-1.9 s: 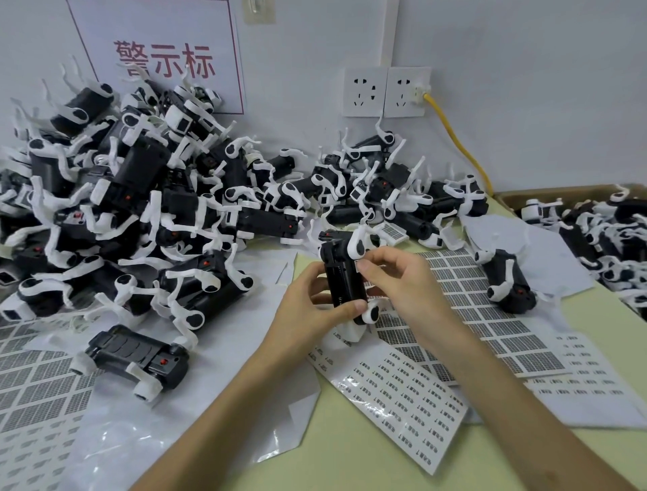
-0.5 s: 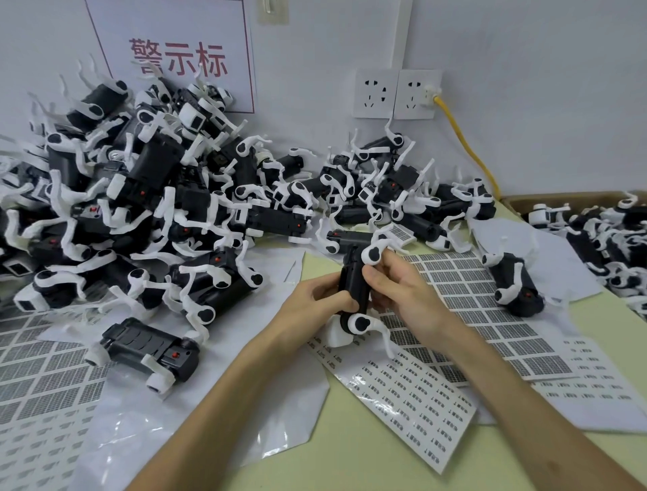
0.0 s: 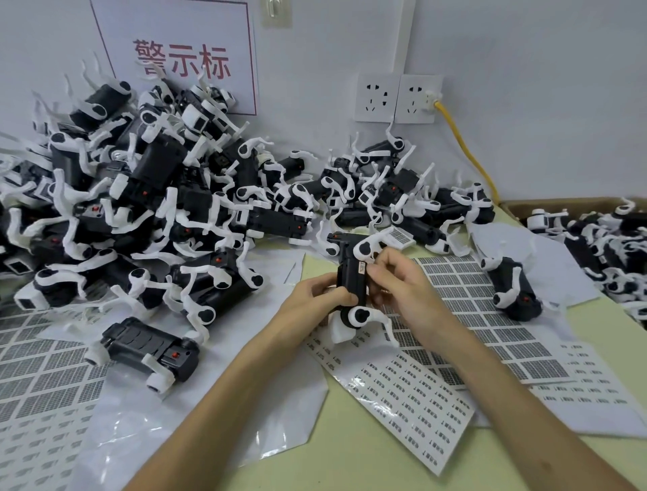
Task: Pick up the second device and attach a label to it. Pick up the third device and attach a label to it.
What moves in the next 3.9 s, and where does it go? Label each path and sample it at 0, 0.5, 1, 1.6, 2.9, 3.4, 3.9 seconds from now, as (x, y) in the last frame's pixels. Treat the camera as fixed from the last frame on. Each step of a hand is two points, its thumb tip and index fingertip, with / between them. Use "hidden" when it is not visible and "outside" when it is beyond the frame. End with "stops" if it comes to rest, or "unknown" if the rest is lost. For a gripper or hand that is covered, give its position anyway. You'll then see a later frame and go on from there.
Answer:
black and white robot dog toy: (353, 278) (344, 266) (366, 255) hidden hidden hidden hidden
black and white robot dog toy: (222, 295) (222, 295) (222, 295) (222, 295) (232, 287) (290, 262) (343, 274)
black and white robot dog toy: (202, 270) (202, 270) (202, 270) (202, 270) (202, 270) (261, 240) (294, 235)
small white label: (361, 267) (352, 252) hidden hidden hidden hidden hidden
left hand: (355, 298)/(362, 286) (326, 258)/(340, 276) (281, 243)/(317, 255) (287, 249)/(318, 264) (258, 269)/(273, 270) (297, 262)/(309, 273) (339, 271)/(339, 308)
right hand: (367, 267)/(377, 279) (390, 256)/(388, 225) (400, 252)/(396, 255) (434, 235)/(422, 225) (418, 244)/(401, 247) (383, 264)/(375, 242) (350, 298)/(351, 251)

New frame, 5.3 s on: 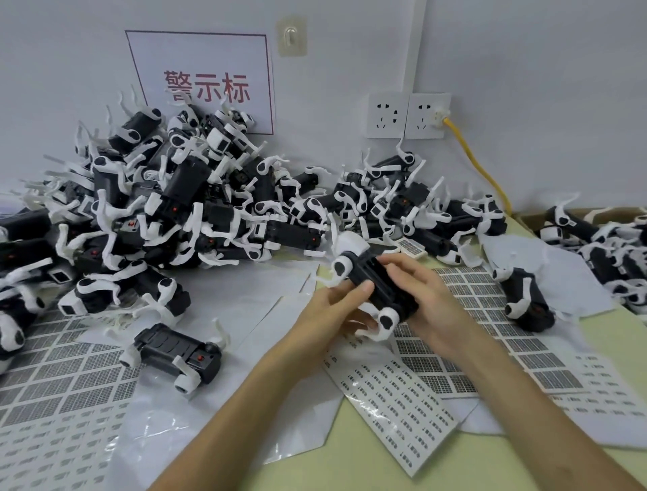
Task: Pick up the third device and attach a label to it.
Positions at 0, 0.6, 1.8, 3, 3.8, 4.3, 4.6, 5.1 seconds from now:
black and white robot dog toy: (378, 285) (289, 256) (316, 276) (314, 275) (330, 276) (328, 274) (333, 273) (335, 264)
glossy white label sheet: (386, 397) (386, 397) (401, 370) (397, 372) (394, 384) stops
left hand: (375, 284)/(381, 291) (276, 246)/(308, 261) (321, 267)/(340, 282) (319, 261)/(343, 278) (330, 263)/(362, 274) (328, 263)/(364, 274) (341, 264)/(366, 276) (342, 255)/(357, 256)
right hand: (386, 267)/(370, 262) (348, 327)/(347, 288) (363, 301)/(360, 280) (375, 296)/(369, 290) (378, 276)/(388, 248) (378, 275)/(382, 264) (376, 279)/(380, 280) (350, 308)/(374, 243)

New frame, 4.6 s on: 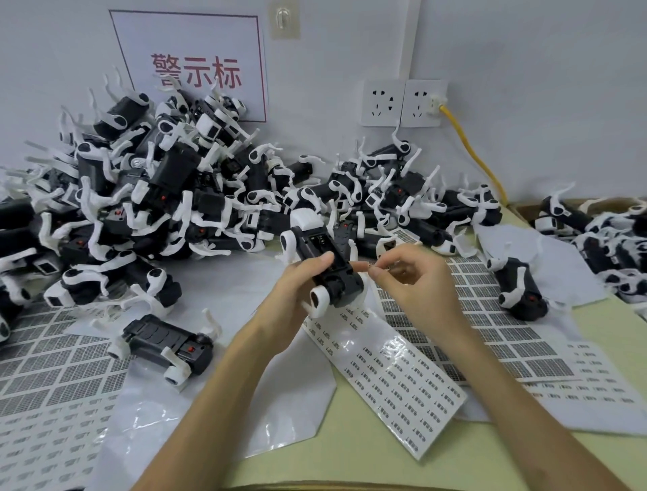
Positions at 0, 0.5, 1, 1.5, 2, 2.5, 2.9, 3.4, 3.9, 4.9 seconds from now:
black and white robot dog toy: (326, 262) (328, 253) (386, 224) (358, 283) (353, 286) (348, 276) (345, 273) (344, 270) (341, 267) (348, 279)
left hand: (334, 253)/(360, 265) (335, 244)/(351, 245) (307, 281)/(316, 278) (367, 287)/(370, 287) (358, 295)/(360, 304) (353, 289)/(353, 299) (354, 284)/(349, 289) (350, 275)/(352, 282) (358, 278)/(354, 262) (374, 295)/(359, 270)
right hand: (370, 269)/(374, 269) (343, 298)/(368, 232) (416, 231)/(430, 218) (391, 248)/(390, 228) (401, 236)/(397, 225) (387, 249)/(406, 224) (389, 253)/(403, 232) (389, 256)/(403, 230) (372, 264)/(372, 264) (366, 269)/(363, 273)

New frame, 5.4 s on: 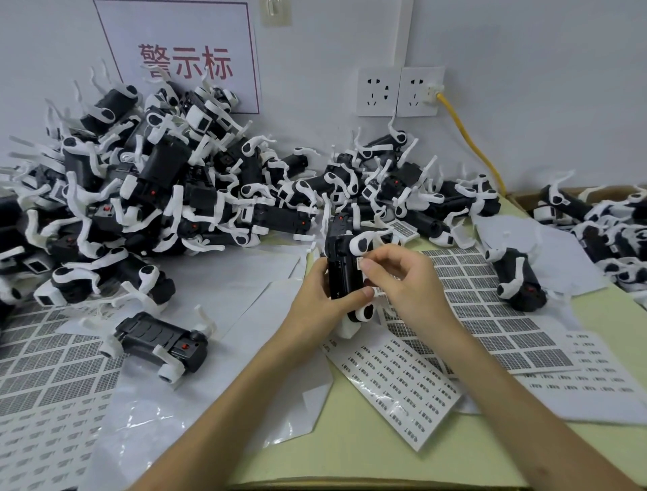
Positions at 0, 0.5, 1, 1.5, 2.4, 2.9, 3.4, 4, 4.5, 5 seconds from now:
left hand: (370, 288)/(355, 264) (372, 288)/(355, 263) (371, 289)/(357, 267) (372, 284)/(359, 260) (366, 285)/(362, 256) (348, 252)/(370, 278) (291, 239)/(343, 258) (299, 237)/(337, 253) (337, 249)/(345, 267) (164, 269)/(163, 266)
right hand: (362, 262)/(360, 266) (362, 263)/(361, 267) (362, 265)/(366, 272) (357, 259)/(357, 255) (362, 266)/(354, 251) (409, 253)/(395, 236) (390, 271)/(383, 251) (511, 219)/(491, 198) (422, 251)/(407, 249) (420, 251)/(405, 250)

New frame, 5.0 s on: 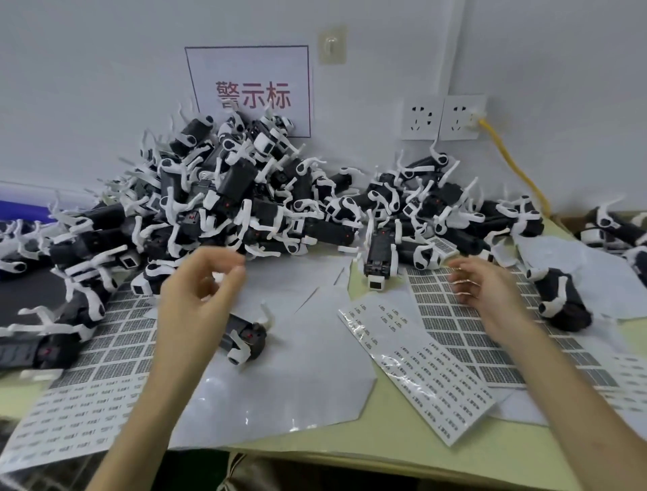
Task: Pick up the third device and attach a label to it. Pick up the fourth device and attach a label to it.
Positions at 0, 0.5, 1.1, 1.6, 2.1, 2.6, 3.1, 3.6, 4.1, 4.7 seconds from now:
black and white robot dog toy: (235, 335) (237, 323) (388, 242) (410, 258) (407, 253) (387, 249) (322, 255) (324, 266) (333, 280) (342, 282)
glossy white label sheet: (417, 364) (417, 364) (417, 364) (417, 364) (417, 364) (417, 364) (417, 364) (434, 346) (441, 355) (435, 367)
left hand: (245, 266)/(246, 264) (272, 327)/(278, 307) (420, 272)/(434, 242) (404, 300)/(408, 240) (377, 256)/(391, 274) (379, 248)/(399, 259) (348, 249)/(358, 254) (351, 270)/(363, 264) (355, 298)/(364, 291) (363, 301)/(368, 295)
right hand: (460, 267)/(445, 265) (458, 269)/(442, 268) (442, 246)/(398, 256) (434, 250)/(408, 246) (437, 252)/(426, 250) (420, 263)/(418, 246) (379, 306)/(383, 281) (406, 291)/(392, 261) (404, 297)/(391, 281) (385, 294)/(384, 286)

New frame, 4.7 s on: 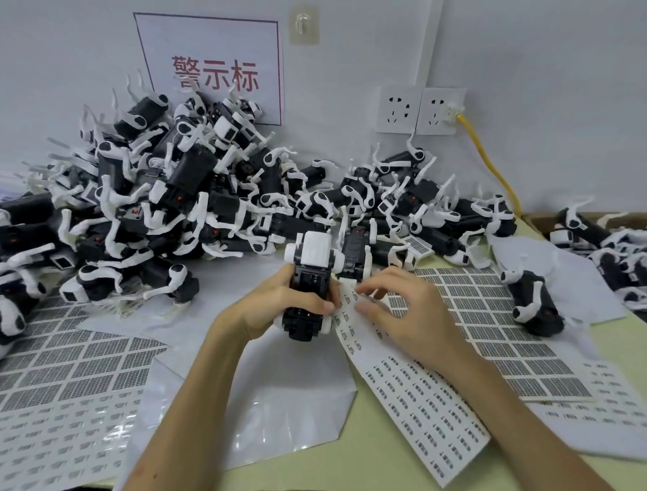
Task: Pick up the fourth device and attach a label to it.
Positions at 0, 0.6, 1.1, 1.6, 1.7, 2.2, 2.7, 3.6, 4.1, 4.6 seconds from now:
black and white robot dog toy: (309, 289) (313, 291) (312, 288) (305, 276) (306, 277) (309, 279) (310, 274) (356, 245) (386, 264) (357, 268)
left hand: (332, 311)/(338, 303) (334, 311)/(355, 297) (334, 307)/(351, 292) (336, 289)/(344, 281) (337, 290)/(345, 282) (340, 289)/(350, 283) (340, 287)/(346, 277) (354, 247)/(377, 256) (315, 237)/(331, 253) (365, 273)/(363, 270)
right hand: (357, 301)/(356, 291) (358, 307)/(361, 301) (367, 306)/(359, 303) (388, 279)/(376, 271) (386, 280)/(374, 271) (380, 278)/(374, 268) (372, 283)/(374, 283) (374, 276)/(408, 220) (426, 241)/(425, 228) (424, 242)/(417, 234)

